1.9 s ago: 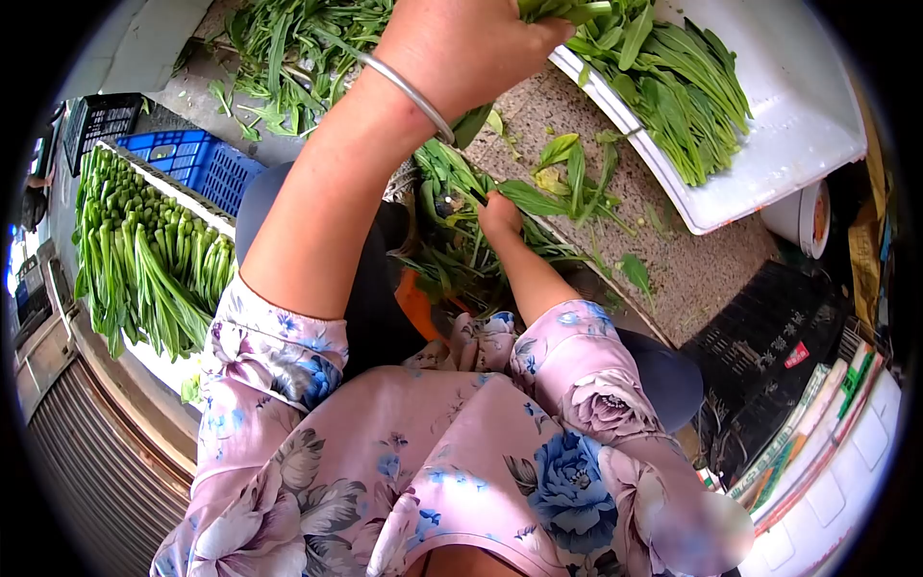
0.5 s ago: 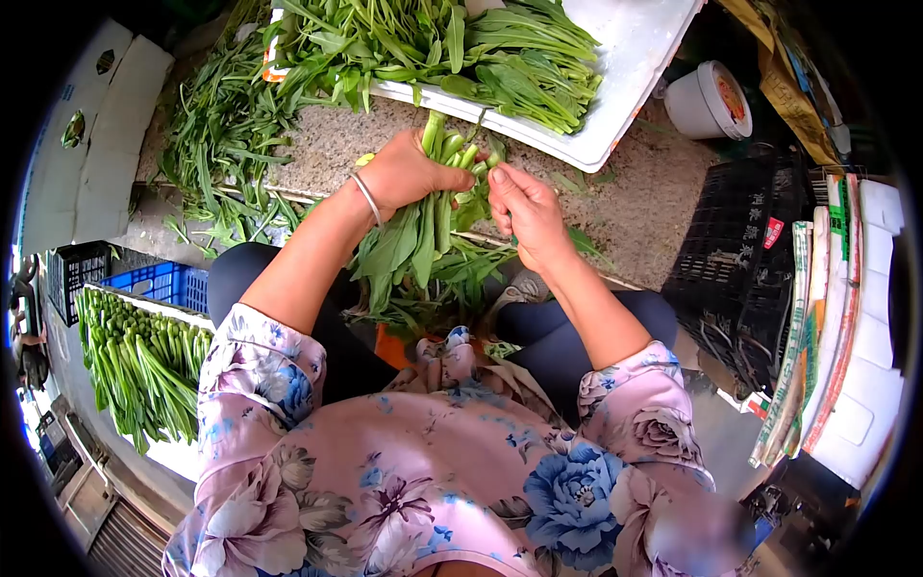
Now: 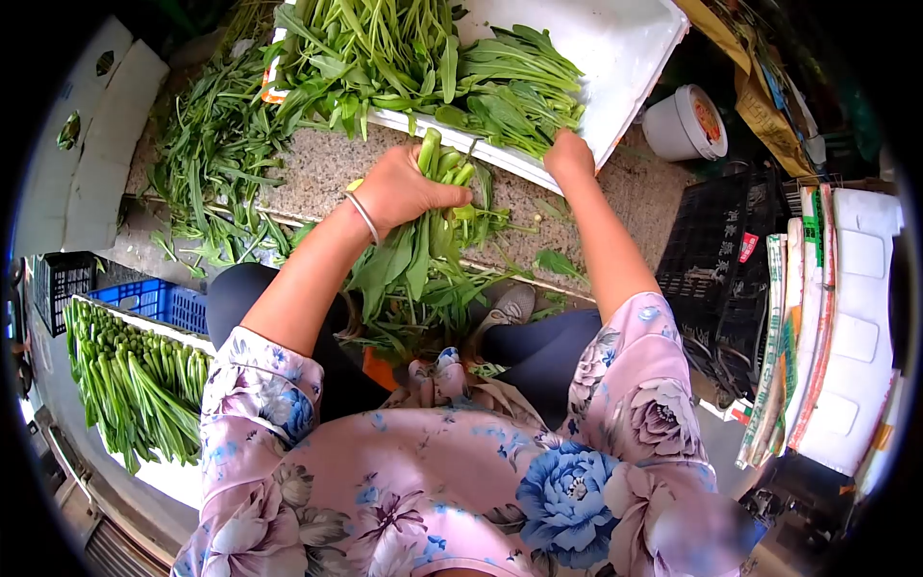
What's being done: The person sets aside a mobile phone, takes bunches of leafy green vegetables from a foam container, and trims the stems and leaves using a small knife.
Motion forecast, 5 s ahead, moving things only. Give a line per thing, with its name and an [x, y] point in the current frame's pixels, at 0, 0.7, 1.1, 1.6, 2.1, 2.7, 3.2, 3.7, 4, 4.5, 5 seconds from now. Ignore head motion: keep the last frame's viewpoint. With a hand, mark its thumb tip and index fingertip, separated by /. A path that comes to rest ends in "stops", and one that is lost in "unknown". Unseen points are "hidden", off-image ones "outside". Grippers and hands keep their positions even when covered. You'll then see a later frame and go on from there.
bunch of leafy green stalks: [425, 202] [468, 208] [452, 209] [426, 193] [457, 191] [461, 217] [448, 220] [417, 217] [433, 219] [452, 193] [458, 201]
small green-handled knife: [516, 221] [539, 187] [525, 216] [553, 153] [567, 170] [530, 217] [532, 183] [538, 165] [541, 158] [544, 149] [601, 176]
left hand: [471, 195]/[460, 179] [489, 218]/[489, 189] [494, 201]/[488, 179] [463, 174]/[447, 147] [471, 204]/[480, 169] [505, 212]/[499, 188] [482, 216]/[475, 193] [458, 194]/[447, 171] [471, 217]/[465, 187] [465, 214]/[457, 186] [464, 222]/[459, 194]
right hand: [554, 151]/[560, 145] [512, 195]/[509, 186] [517, 178]/[495, 163] [538, 152]/[548, 152] [547, 165]/[556, 158] [534, 174]/[509, 168] [510, 174]/[500, 174] [501, 188]/[500, 190] [494, 163]/[490, 168] [537, 155]/[546, 156] [588, 145]/[585, 139]

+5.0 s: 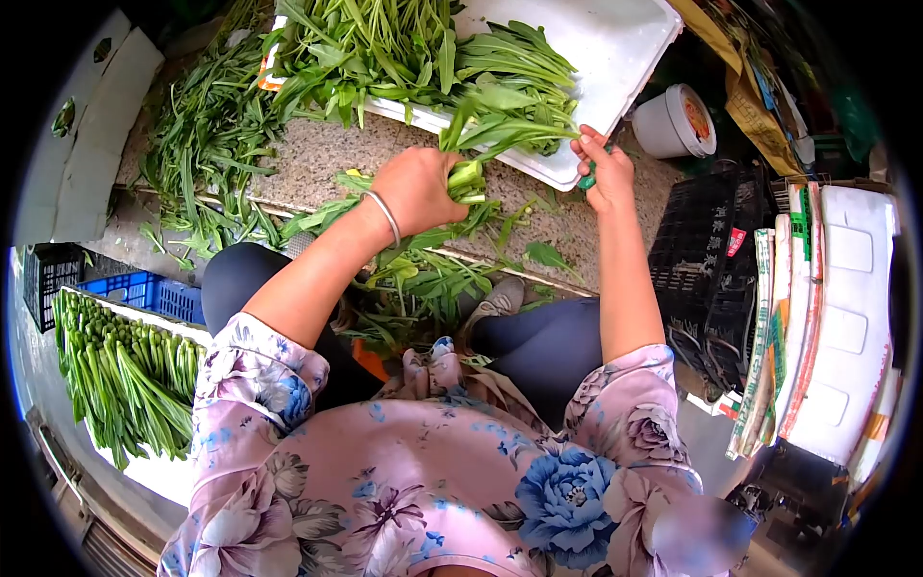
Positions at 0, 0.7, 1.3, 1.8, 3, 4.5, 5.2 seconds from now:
bunch of leafy green stalks: [456, 188] [449, 223] [435, 211] [429, 193] [454, 204] [442, 209] [455, 191]
small green-handled knife: [594, 167] [544, 188] [518, 247] [525, 119] [533, 137] hidden [573, 138]
left hand: [461, 208]/[456, 180] [485, 221]/[476, 200] [466, 204]/[460, 183] [464, 187]/[456, 164] [460, 222]/[450, 195] [483, 212]/[484, 182] [481, 206]/[483, 176]
right hand: [582, 137]/[579, 131] [513, 187]/[510, 176] [494, 193]/[486, 214] [528, 126]/[528, 116] [526, 136]/[534, 135] [516, 151]/[520, 151] [550, 139]/[548, 139]

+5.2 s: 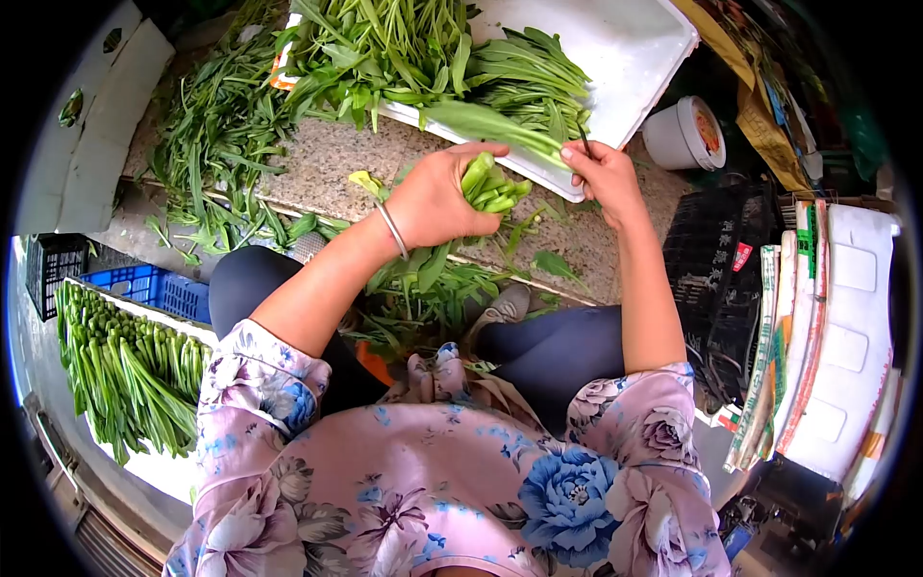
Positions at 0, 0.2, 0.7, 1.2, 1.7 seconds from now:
bunch of leafy green stalks: [469, 202] [487, 216] [469, 217] [464, 220] [444, 202]
small green-handled knife: [587, 151] [584, 188] [559, 199] [568, 208] [593, 188]
single leafy green stalk: [505, 130] [526, 197] [524, 189] [520, 190] [520, 181]
left hand: [495, 218]/[498, 187] [502, 229]/[513, 199] [507, 209]/[505, 188] [502, 207]/[501, 187] [488, 192]/[481, 168]
right hand: [564, 152]/[562, 150] [554, 197]/[546, 191] [559, 194]/[543, 166] [564, 185]/[549, 161] [565, 175]/[572, 161]

